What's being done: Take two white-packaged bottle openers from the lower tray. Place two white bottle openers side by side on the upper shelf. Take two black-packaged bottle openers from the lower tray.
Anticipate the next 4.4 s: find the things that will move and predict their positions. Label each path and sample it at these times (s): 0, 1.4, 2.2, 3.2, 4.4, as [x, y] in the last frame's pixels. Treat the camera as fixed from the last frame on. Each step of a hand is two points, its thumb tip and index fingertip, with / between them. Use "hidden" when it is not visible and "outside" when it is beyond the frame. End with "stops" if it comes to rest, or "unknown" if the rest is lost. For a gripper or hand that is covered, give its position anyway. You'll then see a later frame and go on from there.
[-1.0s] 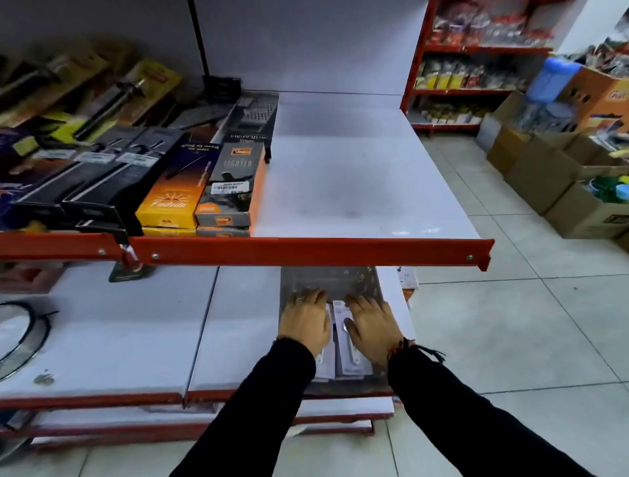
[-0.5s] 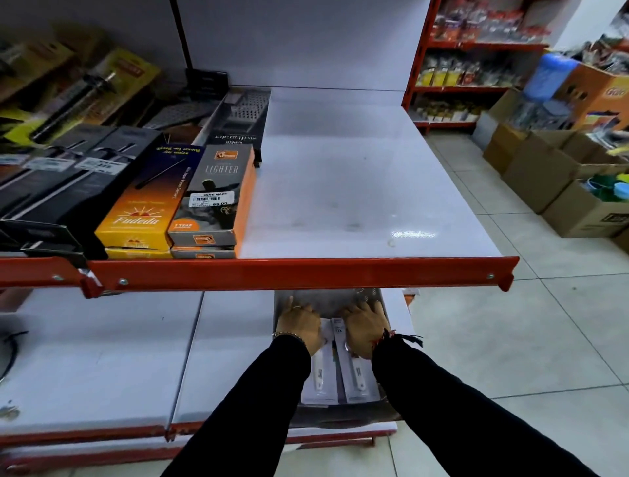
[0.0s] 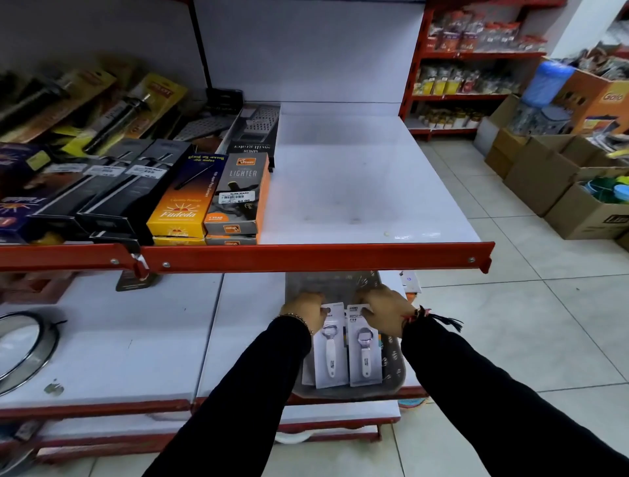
white bottle opener in card pack: [331, 346] [301, 187] [305, 212] stops
white bottle opener in card pack: [365, 346] [359, 183] [354, 217] stops
black bottle opener in card pack: hidden [324, 357] [324, 357] [326, 356] [365, 349]
black bottle opener in card pack: hidden [358, 356] [358, 356] [350, 349] [435, 358]
left hand: [326, 308]/[321, 305] [296, 133]/[299, 131] [311, 166]/[313, 162] [322, 324]/[329, 309] [348, 303]/[355, 285]
right hand: [366, 307]/[359, 303] [372, 126]/[344, 124] [352, 152]/[347, 153] [350, 323]/[346, 309] [457, 304]/[440, 293]

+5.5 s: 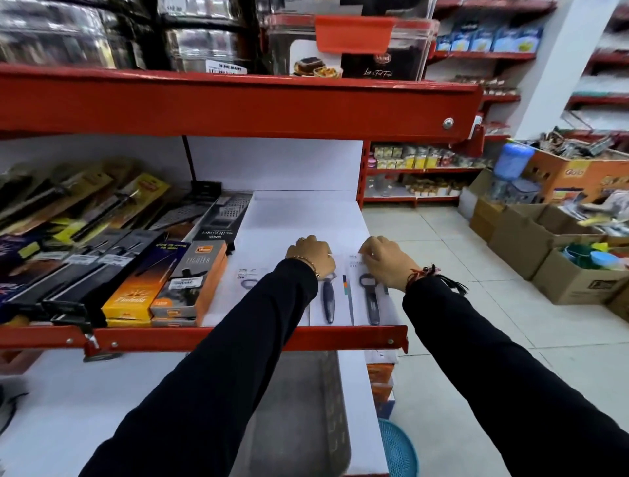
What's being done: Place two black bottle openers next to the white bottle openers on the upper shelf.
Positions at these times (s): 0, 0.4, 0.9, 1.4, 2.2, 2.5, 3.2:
left hand: [325, 263]/[325, 255] [307, 255]/[315, 256] [242, 323]/[253, 280] [238, 323]/[251, 282] [336, 316]/[332, 281] [333, 319]/[328, 282] [329, 318]/[325, 284]
right hand: [367, 257]/[362, 256] [358, 255]/[349, 251] [288, 316]/[293, 280] [275, 319]/[282, 285] [371, 312]/[366, 276] [370, 312]/[367, 280] [361, 315]/[357, 283]

